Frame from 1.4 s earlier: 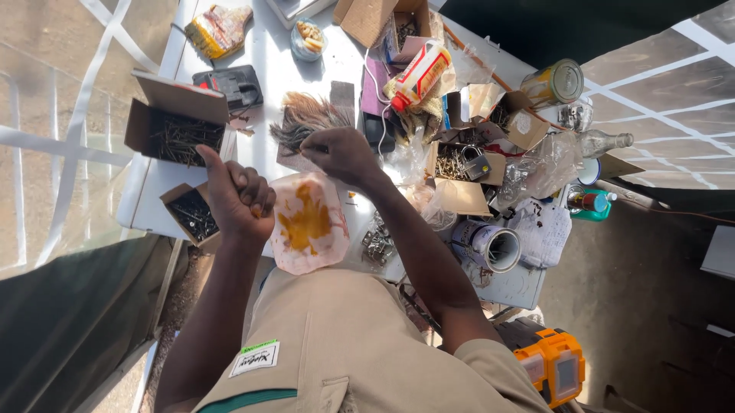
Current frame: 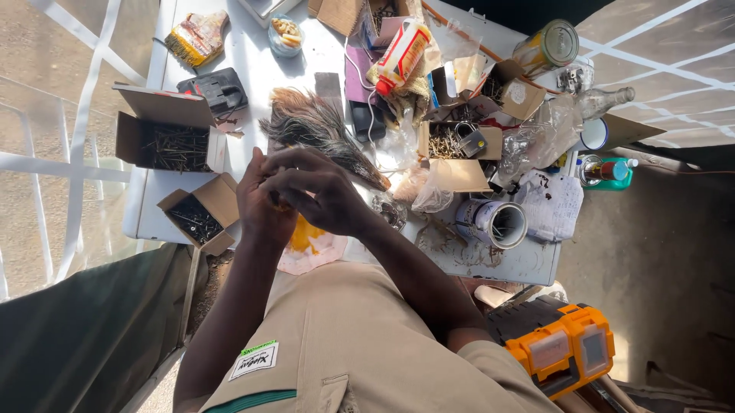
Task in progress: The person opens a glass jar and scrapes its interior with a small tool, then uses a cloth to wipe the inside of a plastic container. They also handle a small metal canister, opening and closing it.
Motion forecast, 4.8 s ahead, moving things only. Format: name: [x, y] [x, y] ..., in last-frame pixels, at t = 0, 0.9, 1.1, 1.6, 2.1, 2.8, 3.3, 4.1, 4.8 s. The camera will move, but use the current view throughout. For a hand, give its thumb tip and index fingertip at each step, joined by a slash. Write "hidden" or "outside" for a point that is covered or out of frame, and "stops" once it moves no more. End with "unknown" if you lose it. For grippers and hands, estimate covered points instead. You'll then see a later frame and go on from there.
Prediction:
left hand: [252, 148]/[272, 172] [358, 189]/[352, 153] [386, 214]/[379, 167] [398, 203]/[417, 195] [457, 231]/[448, 242] [426, 187]/[427, 232] [494, 216]/[479, 168] [430, 186]/[424, 194] [448, 215]/[442, 224]
right hand: [276, 185]/[265, 180] [372, 170]/[368, 199] [426, 167]/[407, 215] [431, 211]/[443, 185] [452, 212]/[489, 178] [460, 201]/[421, 180] [477, 209]/[437, 206] [679, 248]/[650, 255] [561, 172]/[567, 174]

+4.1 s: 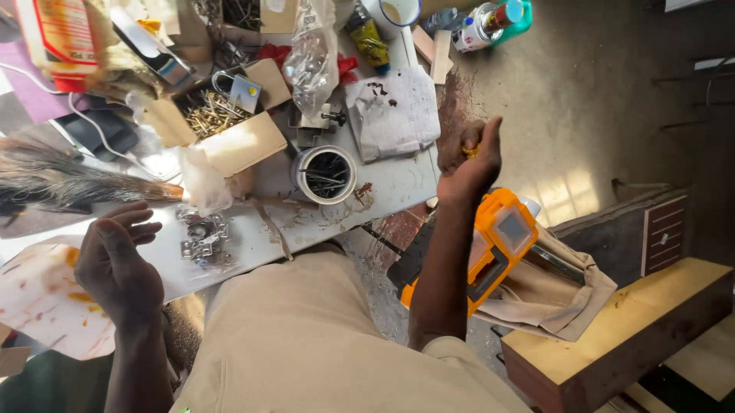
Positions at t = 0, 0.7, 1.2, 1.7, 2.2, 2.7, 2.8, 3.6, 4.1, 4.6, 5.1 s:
white and blue tin can: [324, 174] [324, 174] [315, 177] [318, 171] [339, 164] [319, 174] [313, 181] [148, 203] [12, 217] outside outside
animal-hair whisk with handle: [69, 184] [69, 184] [69, 184] [73, 177] outside [168, 81] [201, 88] [187, 100] stops
bunch of silver nails: [327, 176] [327, 176] [327, 175] [326, 170] [353, 160] [326, 173] [317, 180] [189, 189] hidden hidden hidden
brown sandpaper sheet: [40, 220] [40, 220] [40, 220] [40, 220] [40, 220] [40, 220] [40, 220] [37, 199] outside outside outside
small grey sandpaper piece: [2, 123] [2, 123] [2, 123] [2, 123] [2, 123] [2, 123] [2, 123] [2, 123] outside outside outside
left hand: [100, 221]/[147, 214] [182, 227]/[186, 240] [40, 226]/outside [53, 202]/[53, 173] outside [145, 47]/[118, 48] [184, 62]/[162, 64] [53, 127]/[15, 139] outside [7, 216]/outside [21, 199]/outside
right hand: [492, 120]/[465, 143] [361, 75]/[373, 72] [307, 219]/[331, 161] [288, 190]/[322, 158] [311, 185]/[347, 147] [291, 199]/[332, 158] [283, 204]/[331, 158] [151, 247]/[139, 191] outside/[24, 170] outside outside

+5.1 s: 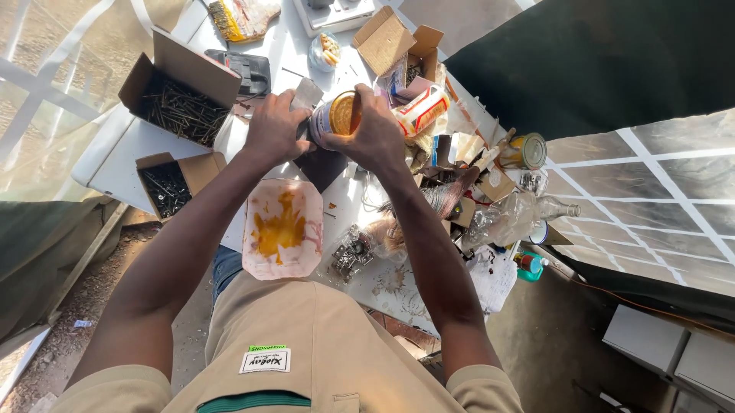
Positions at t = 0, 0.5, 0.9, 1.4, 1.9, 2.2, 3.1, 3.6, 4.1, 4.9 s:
white and blue tin can: [338, 120] [341, 100] [344, 115] [343, 93] [341, 103] [349, 108] [370, 98] [368, 107] [394, 114] [379, 133]
bunch of silver nails: hidden hidden hidden [304, 118] [304, 127] [313, 130] [339, 117] stops
right hand: [315, 139]/[356, 89] [326, 112]/[372, 68] [329, 110]/[372, 71] [335, 100]/[379, 61] [335, 103]/[378, 67] [340, 103]/[382, 68] [363, 97]/[411, 58] [361, 107]/[408, 67] [431, 116]/[425, 98] [393, 134]/[420, 108]

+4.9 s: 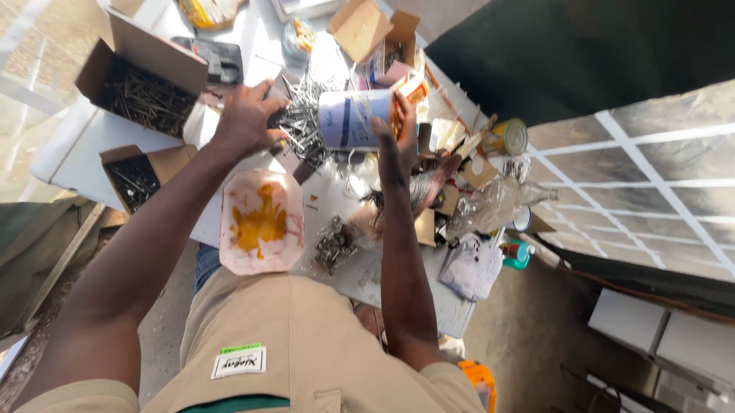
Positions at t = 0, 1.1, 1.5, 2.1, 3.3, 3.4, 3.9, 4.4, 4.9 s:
white and blue tin can: [358, 120] [383, 144] [392, 184] [405, 167] [537, 179] [467, 178] [400, 146] [377, 126] [380, 160]
left hand: [287, 139]/[287, 104] [328, 86]/[375, 100] [346, 102]/[407, 118] [312, 97]/[380, 107] [318, 79]/[368, 99] [320, 85]/[376, 98] [340, 100]/[382, 107] [291, 92]/[307, 93] [337, 133]/[352, 138]
right hand: [373, 120]/[400, 94] [417, 159]/[411, 127] [445, 170]/[420, 150] [435, 189]/[439, 136] [502, 221]/[569, 218] [416, 193]/[478, 180] [449, 137]/[417, 129] [348, 136]/[406, 101] [389, 171]/[424, 148]

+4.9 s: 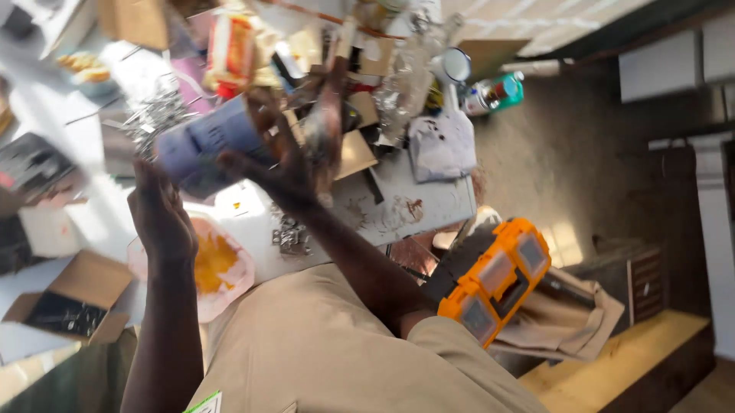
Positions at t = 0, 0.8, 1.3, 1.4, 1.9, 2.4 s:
white and blue tin can: [216, 147] [370, 209] [424, 164] [412, 170] [389, 176] [418, 200]
small bottle with yellow label and blue cap: hidden [434, 88] [434, 88] [434, 88] [432, 88] [523, 144]
left hand: [142, 159]/[179, 145] [378, 245]/[343, 228] [416, 194]/[399, 127] [416, 189]/[394, 127] [399, 187]/[366, 140] [425, 215]/[402, 163]
right hand: [228, 152]/[257, 96] [381, 245]/[373, 174] [418, 193]/[436, 133] [431, 180]/[419, 135] [433, 110]/[446, 108] [520, 150]/[534, 148]

